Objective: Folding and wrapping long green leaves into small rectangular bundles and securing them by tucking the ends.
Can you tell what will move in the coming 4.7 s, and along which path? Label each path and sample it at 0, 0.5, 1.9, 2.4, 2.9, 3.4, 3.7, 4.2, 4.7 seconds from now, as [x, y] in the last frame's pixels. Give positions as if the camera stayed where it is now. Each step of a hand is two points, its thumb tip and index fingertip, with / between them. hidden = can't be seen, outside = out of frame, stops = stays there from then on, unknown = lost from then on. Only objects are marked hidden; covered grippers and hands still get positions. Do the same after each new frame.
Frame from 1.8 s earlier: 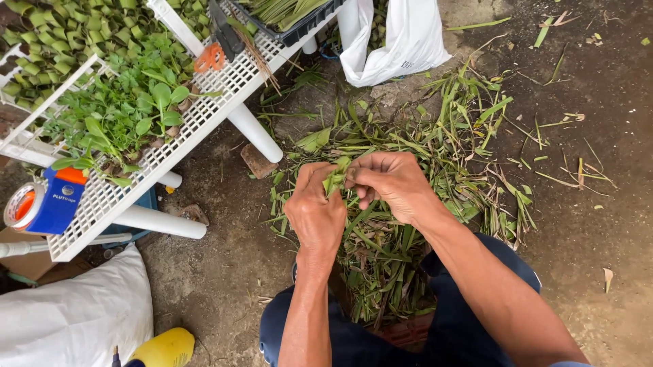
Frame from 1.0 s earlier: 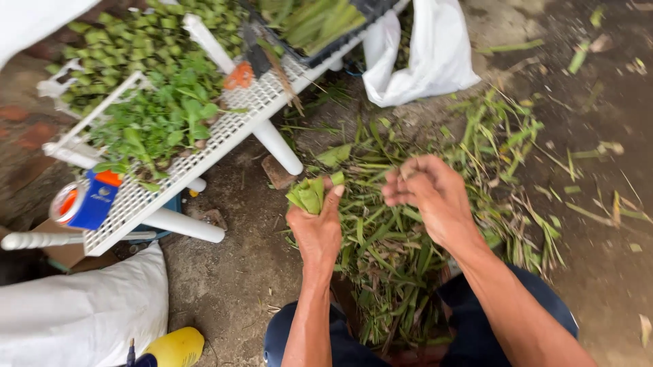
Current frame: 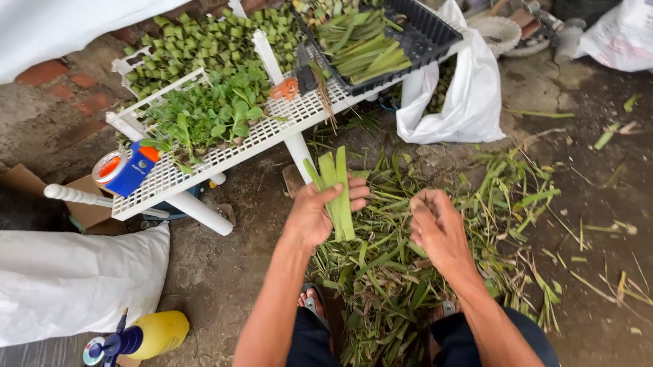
bunch of green leaf strips: [335, 194] [356, 214] [374, 224] [370, 212] [357, 212] [358, 230] [357, 227] [356, 213] [364, 219]
green leaf strip: [343, 189] [379, 233] [403, 228] [408, 227] [396, 220] [394, 223] [394, 222] [392, 211] [399, 210]
left hand: [345, 187]/[354, 175] [390, 223]/[389, 225] [389, 229]/[397, 223] [397, 232]/[392, 218] [394, 227]/[392, 218] [393, 228]/[394, 218] [391, 228]/[391, 218] [390, 218]/[387, 206] [391, 228]/[394, 215]
right hand: [419, 208]/[411, 208] [402, 213]/[402, 194] [400, 224]/[404, 219] [408, 220]/[414, 218] [408, 220]/[405, 214] [407, 214]/[394, 219] [406, 219]/[395, 221] [407, 225]/[406, 205] [403, 226]/[407, 217]

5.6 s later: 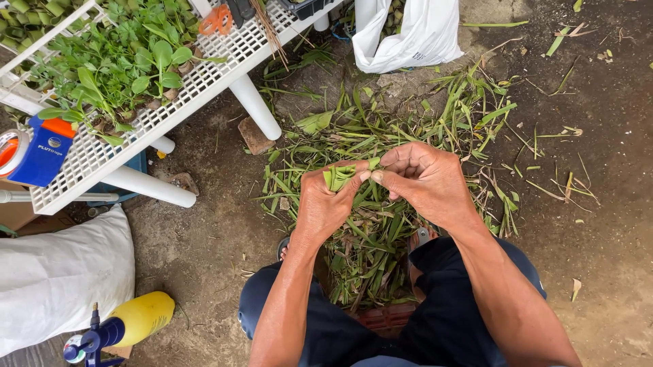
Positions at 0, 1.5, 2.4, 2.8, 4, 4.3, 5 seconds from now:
bunch of green leaf strips: [337, 179] [322, 165] [322, 158] [325, 150] [329, 169] [342, 176] [330, 157]
green leaf strip: [373, 163] [371, 167] [364, 158] [368, 148] [361, 151] [368, 150] [361, 139]
left hand: [357, 177]/[367, 169] [369, 173]/[367, 165] [359, 168]/[360, 161] [362, 158]/[366, 148] [354, 173]/[357, 162] [358, 171]/[362, 160] [351, 165]/[350, 157]
right hand: [376, 178]/[380, 163] [392, 175]/[382, 169] [381, 159]/[368, 152] [382, 156]/[376, 153] [374, 157]/[373, 155] [381, 156]/[378, 156] [380, 151]/[374, 147]

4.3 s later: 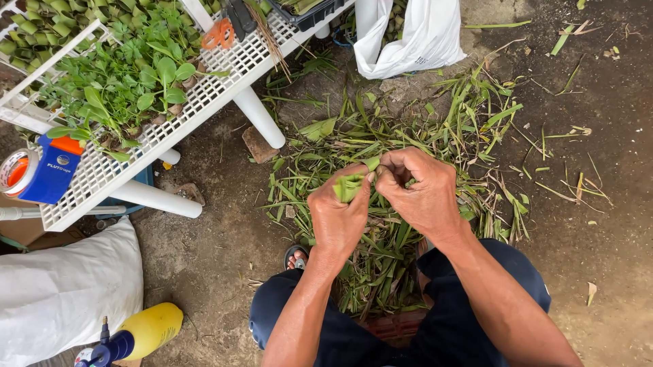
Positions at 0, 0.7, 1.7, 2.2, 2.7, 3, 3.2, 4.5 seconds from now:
bunch of green leaf strips: [347, 189] [334, 168] [171, 146] [264, 151] [268, 163] [259, 172] [257, 172] [316, 180]
green leaf strip: [372, 162] [365, 149] hidden hidden hidden hidden hidden hidden
thin brown stick: hidden hidden hidden hidden [321, 80] [317, 172] [324, 183] [416, 149]
left hand: [362, 183]/[367, 172] [355, 176]/[354, 168] [186, 136]/[205, 133] [272, 149]/[281, 149] [283, 161]/[294, 157] [290, 161]/[288, 148] [295, 162]/[287, 149] [354, 174]/[356, 173]
right hand: [386, 168]/[383, 168] [385, 162]/[378, 159] [350, 138]/[349, 147] [307, 45]/[317, 39] [344, 109]/[340, 107] [344, 195]/[330, 185] [347, 202]/[334, 191] [450, 128]/[454, 123]

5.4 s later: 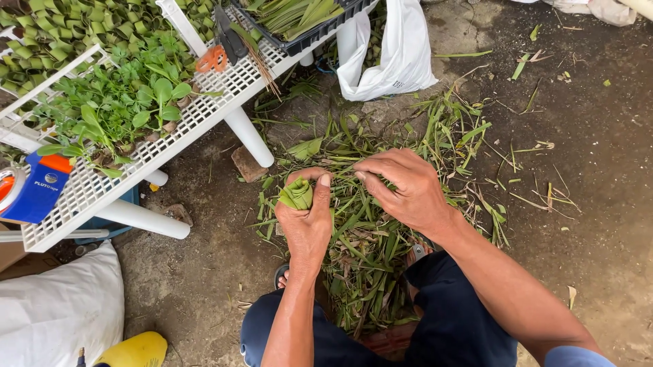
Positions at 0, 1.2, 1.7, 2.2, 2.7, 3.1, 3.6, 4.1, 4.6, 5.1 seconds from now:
bunch of green leaf strips: [298, 195] [335, 202] [319, 183] [331, 176] [328, 176] [330, 178] [333, 172] [320, 176] [330, 172] [337, 185]
green leaf strip: hidden hidden hidden hidden hidden hidden hidden hidden [354, 193] [371, 189]
thin brown stick: [345, 171] [363, 175] [359, 174] [388, 181] [368, 155] [367, 174] [397, 176] hidden hidden hidden
left hand: [324, 185]/[327, 182] [352, 182]/[360, 177] [353, 178]/[355, 170] [359, 181]/[363, 195] [368, 186]/[370, 181] [367, 191]/[370, 183] [355, 179]/[356, 154] [332, 158]/[338, 145] [363, 174]/[361, 180] [372, 195]/[371, 197]
right hand: [363, 172]/[352, 169] [369, 173]/[361, 173] [367, 172]/[359, 170] [396, 138]/[392, 137] [372, 152]/[366, 146] [371, 156]/[370, 147] [395, 140]/[391, 131] [394, 157]/[390, 154] [379, 162]/[367, 153] [376, 157]/[372, 153]

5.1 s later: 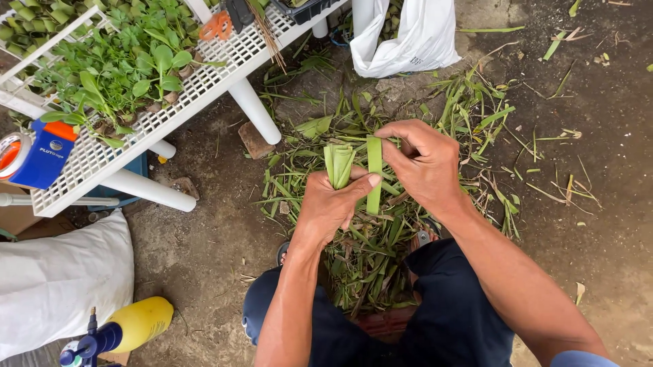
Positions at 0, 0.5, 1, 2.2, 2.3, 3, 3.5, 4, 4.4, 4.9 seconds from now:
bunch of green leaf strips: [339, 167] [310, 154] [336, 161] [310, 157] [310, 157] [301, 155] [308, 155] [303, 156] [301, 155] [321, 161]
green leaf strip: [374, 173] [357, 160] [364, 166] [361, 165] [362, 165] [344, 149] [347, 145] [344, 144] [342, 142] [351, 143]
left hand: [376, 180]/[374, 181] [340, 162]/[330, 144] [346, 168]/[354, 161] [357, 169]/[356, 157] [358, 170]/[357, 158] [343, 156]/[337, 144] [347, 154]/[341, 142] [344, 154]/[337, 142] [346, 151]/[337, 140] [351, 159]/[348, 147]
right hand: [383, 140]/[378, 135] [369, 162]/[371, 144] [369, 163]/[369, 157] [369, 151]/[359, 154] [370, 150]/[360, 156] [366, 157]/[359, 150] [365, 161]/[359, 150] [360, 156]/[357, 151] [362, 158]/[355, 149] [365, 155]/[357, 150]

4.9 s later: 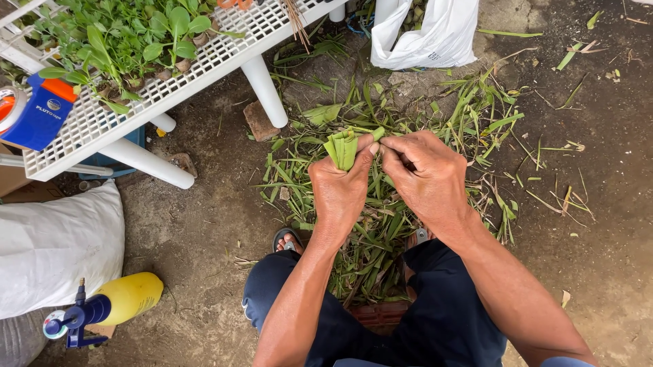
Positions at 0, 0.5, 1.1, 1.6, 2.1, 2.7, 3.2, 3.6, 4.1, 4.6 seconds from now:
bunch of green leaf strips: [343, 150] [328, 142] [341, 146] [344, 146] [374, 159] [388, 188] outside [304, 84] [343, 134] [352, 143]
green leaf strip: [377, 134] [378, 146] [381, 156] [380, 150] [383, 128] [396, 150] hidden hidden hidden hidden
left hand: [375, 151]/[373, 138] [372, 157]/[371, 150] [369, 170]/[374, 161] [370, 168]/[377, 155] [368, 149]/[382, 135] [388, 159]/[392, 158] outside [308, 71]/[320, 50] [350, 112]/[355, 107] [363, 118]/[370, 118]
right hand: [391, 148]/[383, 142] [393, 149]/[386, 144] [397, 155]/[387, 153] [393, 156]/[386, 150] [398, 141]/[392, 131] [396, 165]/[391, 167] [407, 146]/[405, 144] [429, 111]/[420, 107] [399, 140]/[389, 141] [375, 176]/[379, 193]

